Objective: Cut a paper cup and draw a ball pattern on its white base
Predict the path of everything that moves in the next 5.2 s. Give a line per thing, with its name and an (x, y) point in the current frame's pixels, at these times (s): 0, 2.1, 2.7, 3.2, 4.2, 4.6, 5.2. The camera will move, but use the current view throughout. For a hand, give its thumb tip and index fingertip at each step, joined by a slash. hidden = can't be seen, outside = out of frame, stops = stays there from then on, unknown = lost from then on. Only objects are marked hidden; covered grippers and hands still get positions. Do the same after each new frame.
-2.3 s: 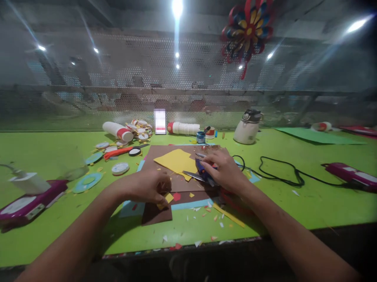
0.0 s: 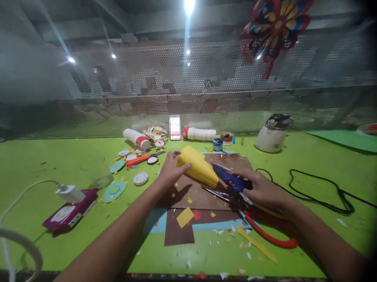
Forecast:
yellow paper sheet: (197, 165) (169, 179) (169, 179) (169, 179) (169, 179) (169, 179) hidden
stack of red and white paper cups: (137, 139) (132, 130) (159, 145) (178, 157) (172, 142) (132, 117) (192, 183)
red and white paper cup: hidden hidden (175, 175) (189, 192) (190, 199) (201, 205) (216, 203)
left hand: (191, 164)/(188, 157) (160, 163)/(159, 168) (167, 150)/(165, 141) (188, 163)/(181, 147) (184, 156)/(176, 145) (146, 121)/(144, 123) (203, 189)/(205, 166)
right hand: (239, 186)/(226, 177) (143, 137)/(147, 137) (176, 175)/(172, 173) (192, 170)/(181, 167) (194, 174)/(182, 173) (193, 187)/(189, 175) (217, 183)/(193, 158)

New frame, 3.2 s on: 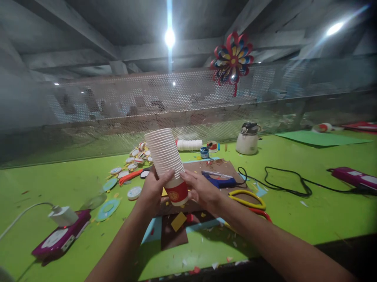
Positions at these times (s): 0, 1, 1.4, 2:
stack of red and white paper cups: (167, 165) (163, 153) (130, 135) (181, 183)
red and white paper cup: (178, 193) (180, 200) (192, 208) (202, 200)
left hand: (175, 169)/(170, 157) (172, 163)/(166, 156) (139, 139)/(137, 141) (190, 189)/(191, 171)
right hand: (178, 174)/(171, 174) (182, 178)/(172, 180) (183, 192)/(180, 182) (202, 184)/(180, 165)

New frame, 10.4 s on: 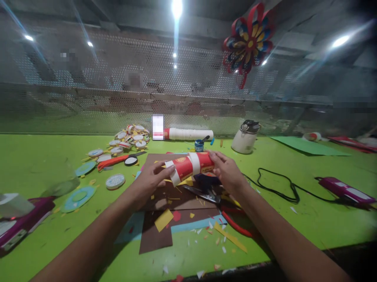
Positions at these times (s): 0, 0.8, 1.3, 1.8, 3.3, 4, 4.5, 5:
red and white paper cup: (182, 168) (171, 169) (183, 174) (185, 166) (156, 155) stops
left hand: (178, 167)/(178, 165) (163, 161)/(163, 160) (178, 173)/(180, 169) (181, 172)/(181, 172) (160, 158)/(157, 154) (157, 156)/(156, 155) unknown

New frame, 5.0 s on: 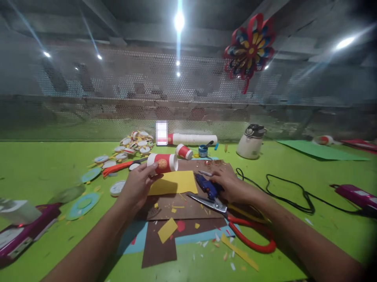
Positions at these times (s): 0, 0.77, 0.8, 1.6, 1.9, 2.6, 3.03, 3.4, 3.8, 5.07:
scissors with red and yellow handles: (221, 208) (222, 210) (221, 210) (225, 165) (204, 194) (216, 164) (215, 183) (210, 198) (208, 201) (208, 202)
red and white paper cup: (163, 163) (166, 164) (166, 164) (175, 186) (180, 221) (187, 176) (157, 160) (162, 164) (169, 167) (168, 166)
left hand: (162, 163)/(161, 163) (168, 166)/(165, 164) (168, 166)/(165, 164) (175, 185)/(174, 179) (185, 211)/(185, 201) (193, 184)/(181, 165) (155, 158)/(152, 148) (155, 160)/(159, 152) (162, 164)/(166, 152) (163, 166)/(167, 154)
right hand: (220, 192)/(209, 186) (249, 224)/(223, 206) (248, 224)/(222, 204) (211, 184)/(216, 169) (195, 214)/(190, 191) (199, 171)/(203, 164) (209, 194)/(204, 183) (215, 218)/(201, 208) (213, 221)/(194, 205) (209, 221)/(193, 215)

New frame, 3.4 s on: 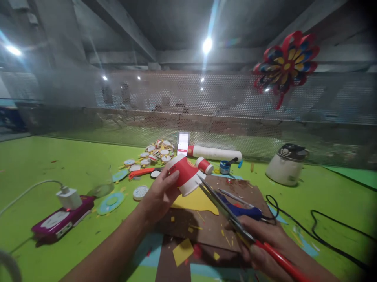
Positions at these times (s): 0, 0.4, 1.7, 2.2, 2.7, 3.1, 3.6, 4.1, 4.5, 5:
scissors with red and yellow handles: (237, 224) (236, 228) (234, 228) (232, 227) (232, 231) (233, 233) (235, 234) (237, 229) (240, 222) (231, 223)
red and white paper cup: (185, 175) (192, 179) (191, 179) (194, 181) (195, 183) (198, 190) (199, 192) (192, 183) (186, 169) (189, 175)
left hand: (179, 170)/(183, 162) (186, 175)/(189, 163) (187, 177)/(190, 165) (188, 179)/(192, 168) (188, 180)/(192, 168) (187, 177)/(194, 170) (188, 178)/(196, 173) (183, 173)/(187, 167) (182, 175)/(178, 155) (191, 182)/(184, 168)
right hand: (245, 252)/(225, 234) (243, 255)/(217, 228) (236, 254)/(215, 239) (237, 253)/(216, 239) unknown

